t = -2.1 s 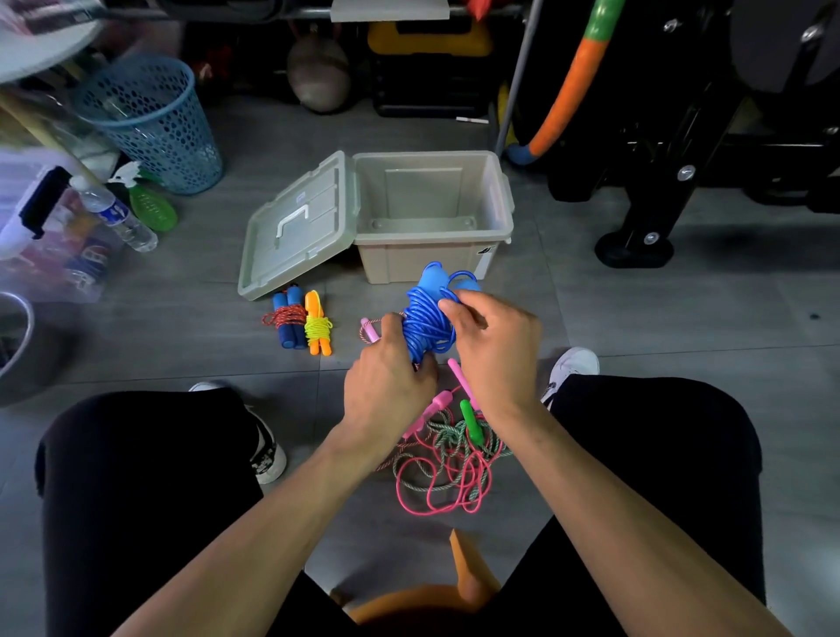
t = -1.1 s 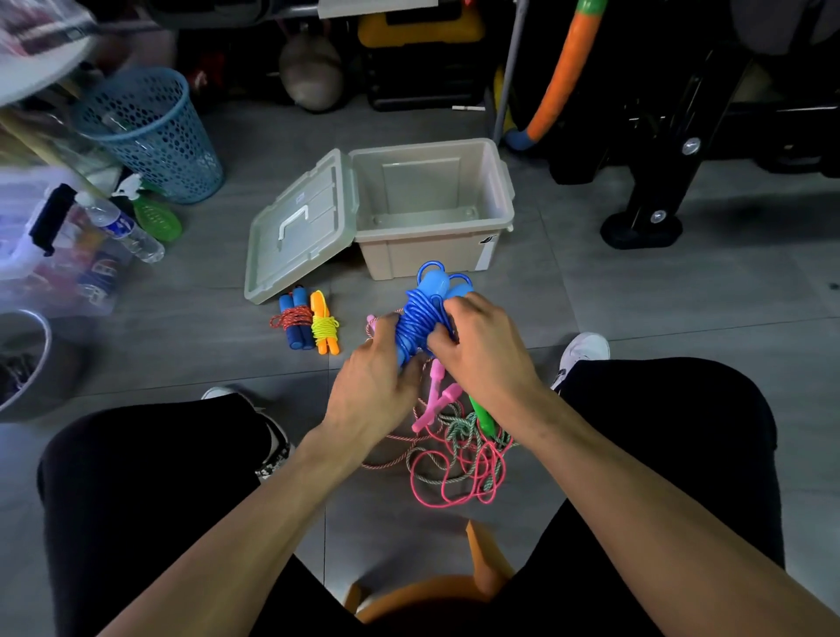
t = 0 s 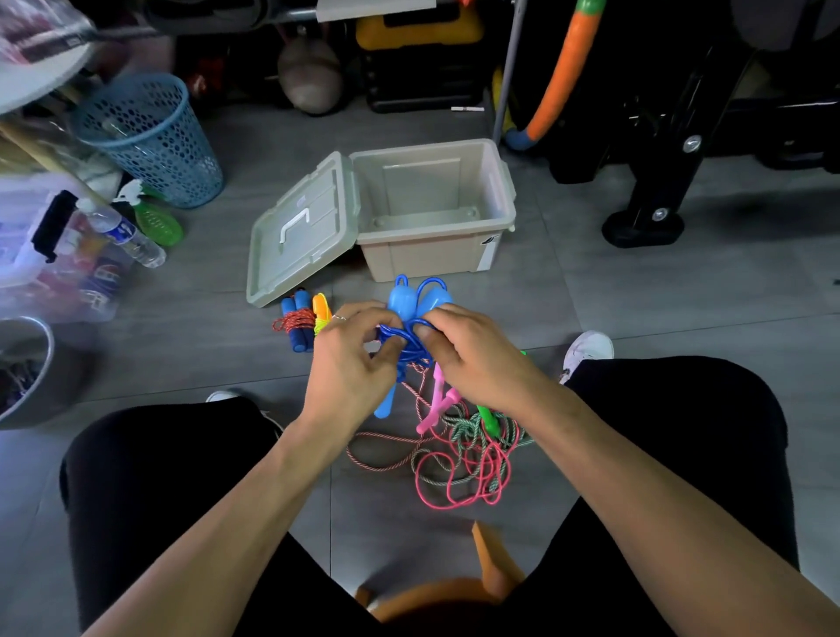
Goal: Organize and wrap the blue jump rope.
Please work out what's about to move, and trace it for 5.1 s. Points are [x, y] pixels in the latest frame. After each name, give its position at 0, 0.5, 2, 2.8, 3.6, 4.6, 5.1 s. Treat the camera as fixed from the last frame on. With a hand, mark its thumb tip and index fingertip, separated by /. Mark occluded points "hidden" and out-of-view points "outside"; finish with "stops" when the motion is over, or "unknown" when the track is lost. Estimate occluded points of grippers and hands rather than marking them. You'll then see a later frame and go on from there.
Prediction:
blue jump rope: [408, 335] [412, 331] [408, 327] [401, 339] [410, 355] [395, 380] [405, 375]
left hand: [391, 340]/[402, 328] [399, 329]/[406, 316] [387, 337]/[398, 321] [383, 342]/[398, 324] [398, 351]/[401, 338] [382, 370]/[399, 363] [389, 353]/[404, 325]
right hand: [422, 324]/[436, 345] [426, 310]/[432, 306] [417, 331]/[422, 325] [422, 338]/[412, 332] [423, 332]/[430, 312] [409, 369]/[418, 370] [416, 350]/[415, 352]

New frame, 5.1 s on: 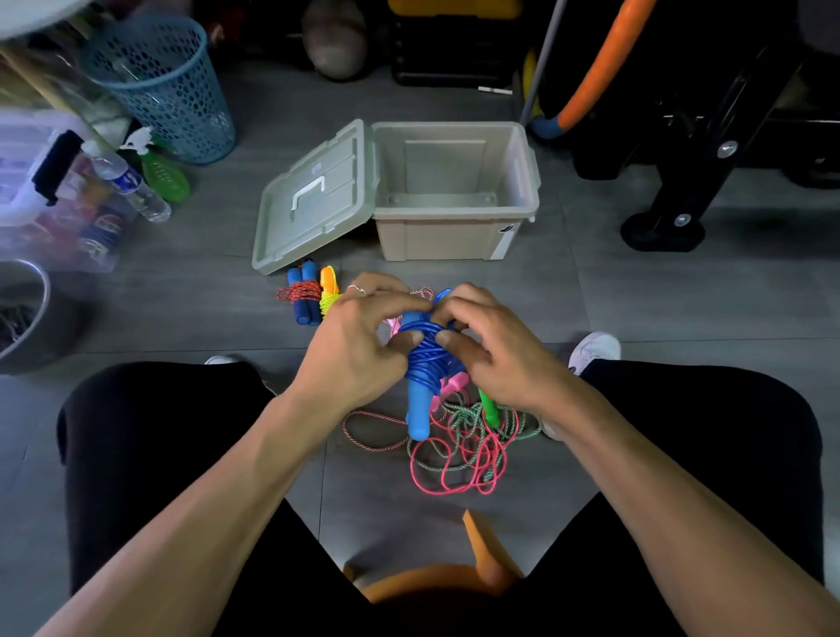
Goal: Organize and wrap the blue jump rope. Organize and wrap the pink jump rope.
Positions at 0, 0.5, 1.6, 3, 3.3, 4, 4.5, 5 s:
blue jump rope: [425, 357] [436, 346] [427, 326] [352, 359] [308, 368] [286, 336] stops
bright pink jump rope: [458, 453] [458, 453] [458, 453] [458, 453] [458, 453] [458, 453] [458, 441] [462, 421]
left hand: [410, 333]/[429, 305] [427, 319]/[443, 313] [422, 312]/[407, 277] [348, 332]/[354, 353] [299, 344]/[306, 365] [371, 361]/[373, 365] [420, 391]/[427, 385] [411, 373]/[419, 366]
right hand: [439, 332]/[436, 334] [446, 315]/[447, 312] [451, 307]/[456, 313] [399, 347]/[395, 354] [375, 336]/[370, 345] [447, 364]/[446, 367] [485, 370]/[490, 366] [482, 358]/[482, 356]

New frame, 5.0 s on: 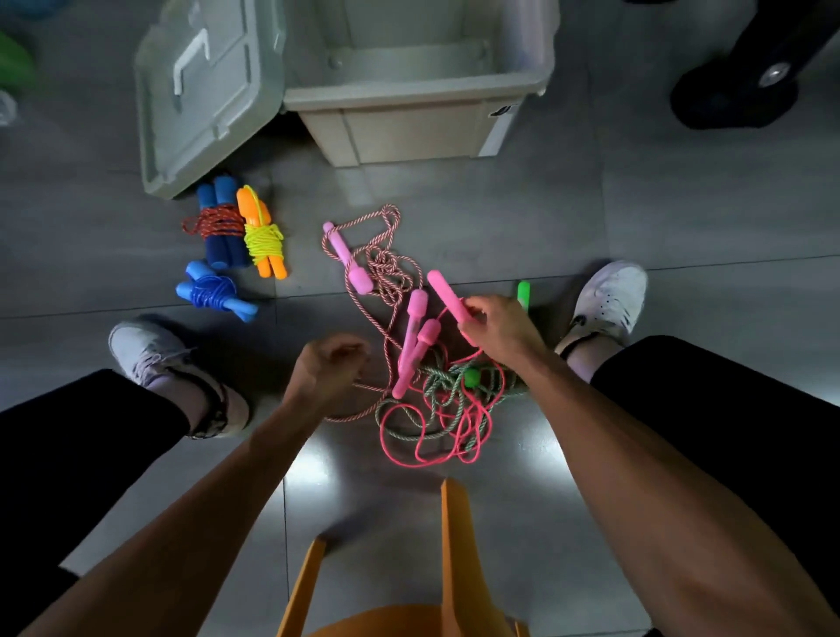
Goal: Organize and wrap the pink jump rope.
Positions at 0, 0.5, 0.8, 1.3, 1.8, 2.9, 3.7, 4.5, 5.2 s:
bright pink jump rope: [440, 387] [432, 411] [424, 437] [425, 405] [420, 437] [389, 365] [389, 341] [388, 376] [384, 367]
left hand: [361, 357]/[371, 349] [364, 385]/[369, 350] [209, 373]/[205, 326] [192, 292]/[167, 239] [245, 369]/[317, 376] [267, 344]/[266, 260] [171, 282]/[187, 296] [318, 413]/[343, 359] [238, 368]/[252, 363]
right hand: [461, 321]/[462, 315] [427, 391]/[403, 367] [456, 356]/[449, 401] [433, 367]/[469, 395] [407, 354]/[421, 375] [392, 380]/[407, 407] [439, 344]/[448, 357] [383, 387]/[382, 386] [386, 380]/[390, 382]

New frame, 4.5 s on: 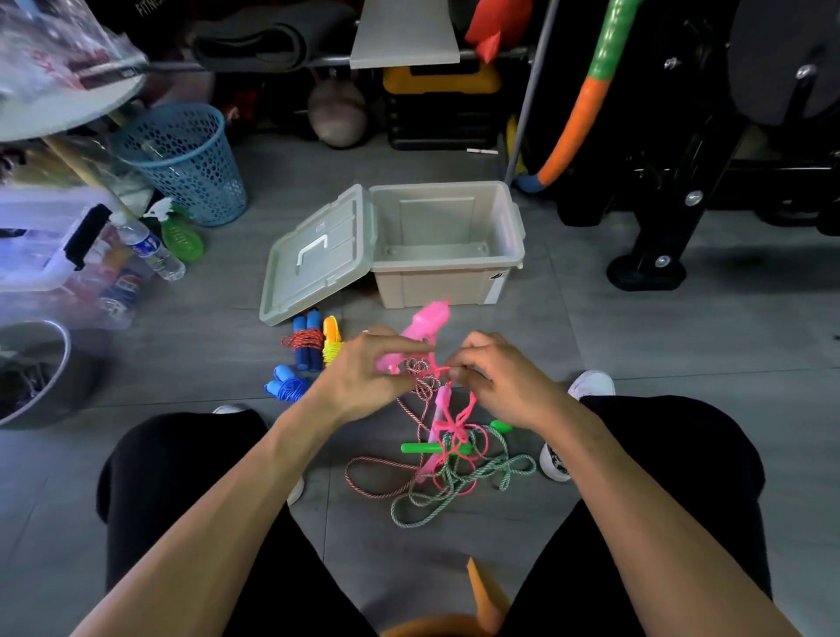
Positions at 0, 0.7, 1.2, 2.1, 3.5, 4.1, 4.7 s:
bright pink jump rope: [442, 387] [436, 389] [440, 379] [411, 382] [439, 403] [432, 405] [418, 381]
left hand: [417, 379]/[430, 352] [366, 371]/[372, 371] [408, 350]/[415, 354] [390, 342]/[397, 344] [437, 380]/[438, 374] [410, 381]/[403, 350] [368, 340]/[372, 344]
right hand: [448, 369]/[445, 376] [449, 367]/[450, 371] [448, 365]/[447, 368] [422, 368]/[419, 385] [442, 373]/[459, 396] [461, 371]/[480, 394] [483, 338]/[491, 361]

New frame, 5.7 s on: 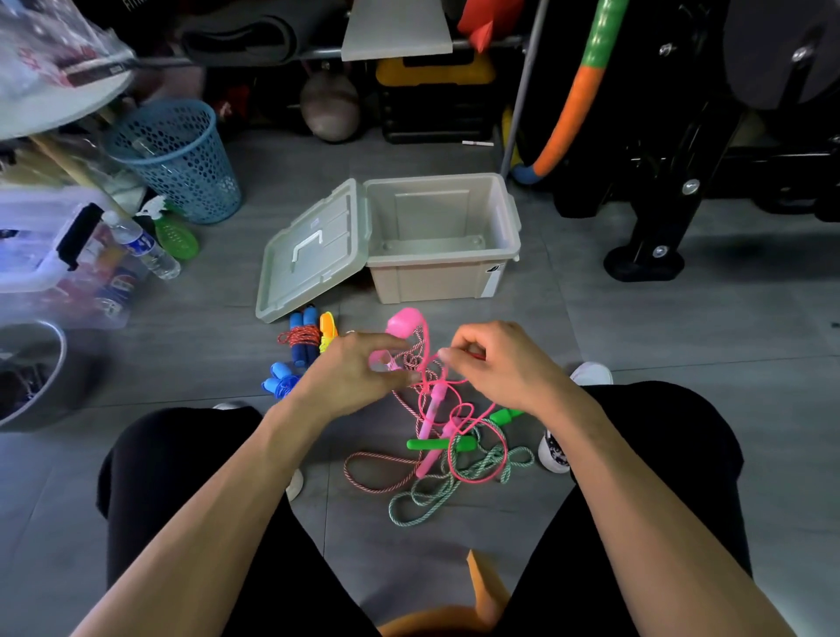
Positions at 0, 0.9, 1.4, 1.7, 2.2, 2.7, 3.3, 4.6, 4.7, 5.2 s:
bright pink jump rope: [433, 387] [425, 384] [411, 385] [434, 381] [417, 384] [416, 382] [423, 377] [417, 372] [417, 373] [431, 383]
left hand: [415, 378]/[409, 352] [389, 378]/[389, 358] [340, 376]/[345, 361] [437, 378]/[439, 367] [402, 380]/[400, 360] [347, 358]/[357, 340] [350, 348]/[358, 344] [392, 328]/[393, 331] [392, 332]/[393, 335] [387, 351]/[388, 364]
right hand: [441, 349]/[459, 369] [455, 355]/[468, 375] [463, 356]/[485, 378] [442, 368]/[459, 389] [456, 361]/[466, 382] [468, 351]/[487, 374] [466, 345]/[473, 366] [458, 362]/[459, 363] [460, 363]/[458, 362] [472, 337]/[478, 357]

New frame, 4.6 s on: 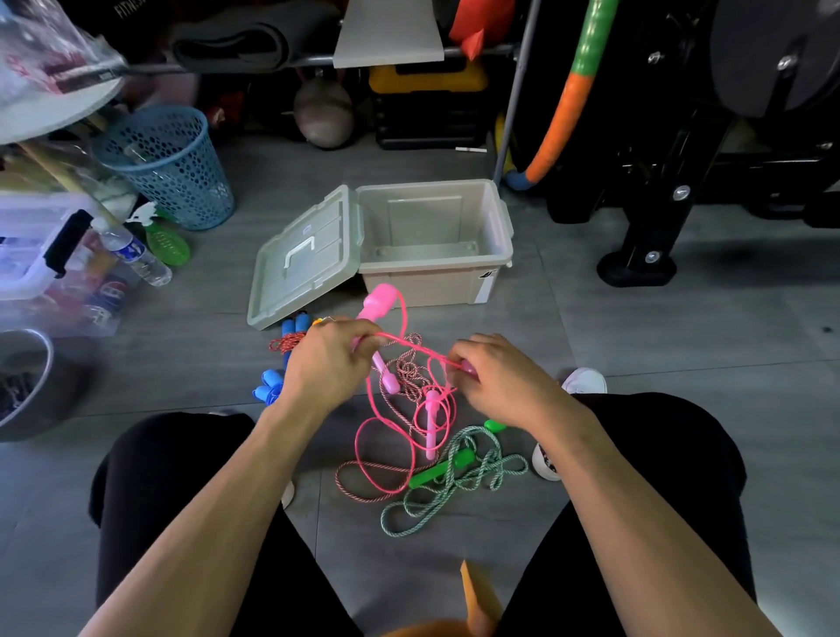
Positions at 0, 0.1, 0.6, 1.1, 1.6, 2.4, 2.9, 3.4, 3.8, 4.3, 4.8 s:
bright pink jump rope: [407, 381] [407, 381] [421, 391] [433, 371] [430, 379] [423, 366] [414, 357] [355, 308] [354, 333] [379, 345] [426, 405]
left hand: [381, 336]/[382, 339] [381, 340]/[382, 343] [376, 359]/[378, 372] [415, 367]/[424, 369] [432, 374]/[433, 365] [392, 378]/[382, 373] [394, 385]/[379, 390] [359, 317]/[353, 338] [360, 302]/[367, 332] [343, 318]/[341, 326] [415, 422]/[390, 404]
right hand: [448, 370]/[449, 372] [449, 371]/[448, 370] [463, 345]/[468, 365] [472, 321]/[485, 329] [439, 324]/[450, 352] [453, 311]/[456, 359] [469, 332]/[467, 352] [440, 345]/[451, 374] [398, 388]/[405, 401] [419, 414]/[424, 419] [443, 404]/[469, 405]

